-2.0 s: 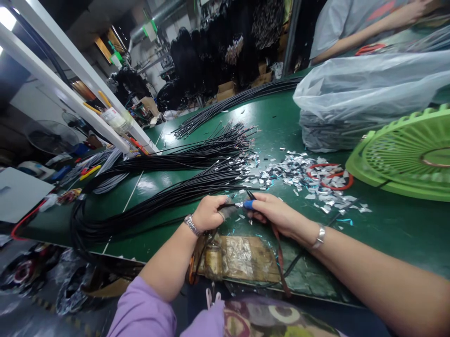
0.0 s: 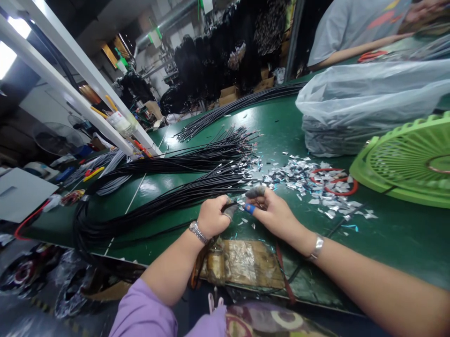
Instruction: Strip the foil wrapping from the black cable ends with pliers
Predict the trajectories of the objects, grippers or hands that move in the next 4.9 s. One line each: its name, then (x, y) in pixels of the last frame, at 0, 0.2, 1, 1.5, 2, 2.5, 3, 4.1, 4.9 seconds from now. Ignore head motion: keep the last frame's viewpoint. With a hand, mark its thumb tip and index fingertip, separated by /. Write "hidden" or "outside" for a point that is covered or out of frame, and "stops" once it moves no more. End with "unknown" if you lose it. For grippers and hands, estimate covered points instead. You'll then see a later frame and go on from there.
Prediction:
small pliers with red strap: (259, 198) (260, 198) (247, 203) (254, 199) (257, 196) (258, 202) (260, 200) (258, 203) (259, 196)
left hand: (235, 207)/(229, 212) (238, 209)/(231, 214) (238, 199)/(229, 208) (238, 205)/(233, 208) (229, 211)/(233, 209) (242, 207)/(234, 213) (241, 209)/(234, 213) (243, 215)/(235, 219) (239, 200)/(230, 207)
right hand: (242, 205)/(247, 197) (248, 200)/(252, 194) (245, 206)/(236, 201) (246, 202)/(245, 207) (242, 200)/(250, 206) (244, 207)/(241, 201) (243, 207)/(243, 202) (245, 215)/(242, 208) (246, 201)/(243, 198)

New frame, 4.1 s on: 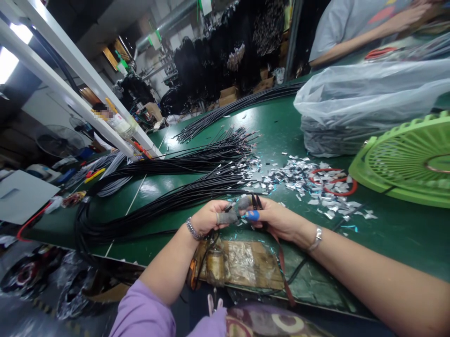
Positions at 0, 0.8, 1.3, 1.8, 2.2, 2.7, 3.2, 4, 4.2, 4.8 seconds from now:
small pliers with red strap: (257, 203) (259, 197) (247, 205) stops
small bunch of black cables: (229, 208) (222, 198) (221, 197) (224, 199) (226, 200) (226, 201) (227, 202) (225, 201) stops
left hand: (242, 216)/(235, 219) (238, 201)/(229, 208) (235, 197)/(228, 204) (238, 198)/(229, 206) (240, 201)/(230, 209) (242, 200)/(231, 208) (237, 203)/(230, 209) (240, 203)/(230, 209) (238, 198)/(227, 205) (241, 200)/(228, 206)
right hand: (244, 215)/(241, 209) (245, 201)/(242, 198) (242, 208)/(237, 206) (240, 209)/(239, 212) (240, 210)/(243, 216) (238, 210)/(243, 217) (238, 209)/(243, 217) (238, 211)/(241, 216) (238, 211)/(242, 218) (238, 209)/(239, 215)

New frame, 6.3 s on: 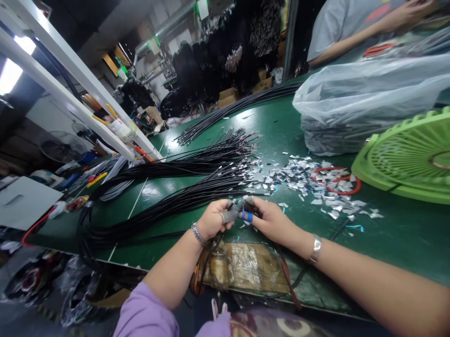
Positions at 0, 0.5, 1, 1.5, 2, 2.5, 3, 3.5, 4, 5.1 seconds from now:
right hand: (236, 213)/(245, 213) (238, 213)/(241, 212) (241, 214)/(245, 216) (243, 205)/(248, 211) (244, 205)/(251, 213) (244, 213)/(252, 220) (246, 208)/(252, 212) (245, 216)/(252, 222) (246, 207)/(252, 213) (248, 214)/(251, 221)

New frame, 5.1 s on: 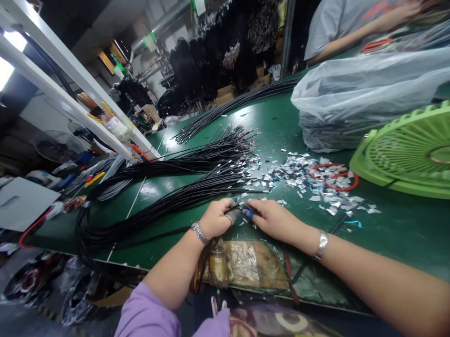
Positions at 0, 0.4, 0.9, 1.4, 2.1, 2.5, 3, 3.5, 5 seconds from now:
small pliers with red strap: (250, 209) (251, 215) (247, 214) (279, 184) (254, 203) (273, 195) (259, 203) (260, 203) (254, 200)
small bunch of black cables: (231, 208) (233, 210) (235, 211) (224, 201) (226, 202) (228, 209) (225, 207) (229, 207) (224, 197)
left hand: (239, 212)/(235, 215) (241, 222)/(235, 220) (241, 216)/(235, 218) (238, 206)/(231, 210) (243, 207)/(233, 210) (242, 217)/(234, 218) (240, 213)/(233, 211) (241, 213)/(234, 220) (236, 201)/(228, 205)
right hand: (246, 212)/(250, 219) (249, 220)/(252, 225) (251, 217)/(256, 218) (256, 185)/(267, 195) (244, 209)/(248, 216) (257, 203)/(266, 209) (241, 211)/(247, 215) (239, 208)/(246, 211) (245, 204)/(239, 200)

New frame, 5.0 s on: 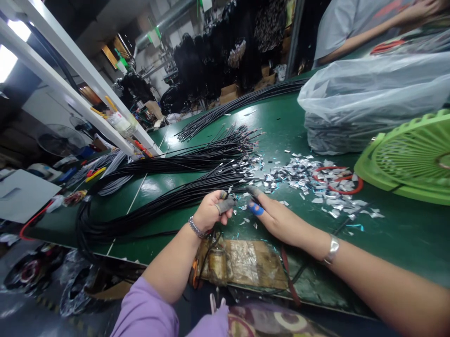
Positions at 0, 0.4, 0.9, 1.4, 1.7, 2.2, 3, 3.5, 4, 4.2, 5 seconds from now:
small pliers with red strap: (256, 199) (251, 207) (249, 208) (248, 208) (252, 207) (254, 209) (248, 209) (251, 214) (255, 209) (253, 215) (257, 197)
small bunch of black cables: (226, 196) (227, 198) (230, 202) (230, 202) (228, 201) (232, 206) (231, 205) (235, 210) (235, 209) (231, 205) (228, 202)
left hand: (239, 200)/(229, 204) (240, 203)/(232, 205) (246, 210)/(235, 210) (243, 209)/(234, 209) (240, 208)/(234, 208) (244, 215)/(237, 215) (236, 213)/(235, 214) (239, 215)/(236, 218) (245, 214)/(237, 217) (244, 214)/(236, 216) (244, 205)/(232, 208)
right hand: (247, 203)/(241, 199) (244, 210)/(237, 204) (245, 212)/(240, 210) (245, 211)/(238, 209) (244, 212)/(239, 210) (241, 213)/(242, 213) (254, 213)/(250, 214) (259, 218)/(257, 222) (248, 216)/(256, 220) (251, 218)/(257, 224) (245, 197)/(252, 208)

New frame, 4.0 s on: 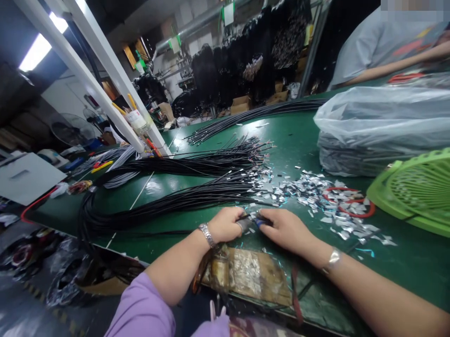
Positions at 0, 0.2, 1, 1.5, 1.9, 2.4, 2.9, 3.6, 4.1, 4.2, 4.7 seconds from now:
small pliers with red strap: (263, 219) (261, 224) (267, 207) (271, 210) (264, 215) (271, 212) (265, 214) (289, 199) (273, 209) stops
small bunch of black cables: (242, 216) (238, 212) (236, 208) (236, 207) (238, 209) (238, 209) (238, 209) (234, 205) (239, 210) stops
left hand: (252, 223)/(243, 225) (251, 222)/(242, 224) (254, 213)/(240, 215) (254, 213)/(241, 214) (257, 216)/(242, 218) (254, 216)/(241, 218) (254, 216)/(240, 216) (251, 210)/(237, 212) (253, 216)/(243, 217) (252, 216)/(243, 217) (248, 217)/(243, 218)
right hand: (255, 224)/(263, 230) (258, 227)/(264, 234) (254, 205)/(259, 217) (255, 210)/(260, 216) (268, 215)/(260, 215) (260, 213)/(254, 211) (258, 217)/(254, 210) (270, 193)/(277, 205) (253, 208)/(260, 217) stops

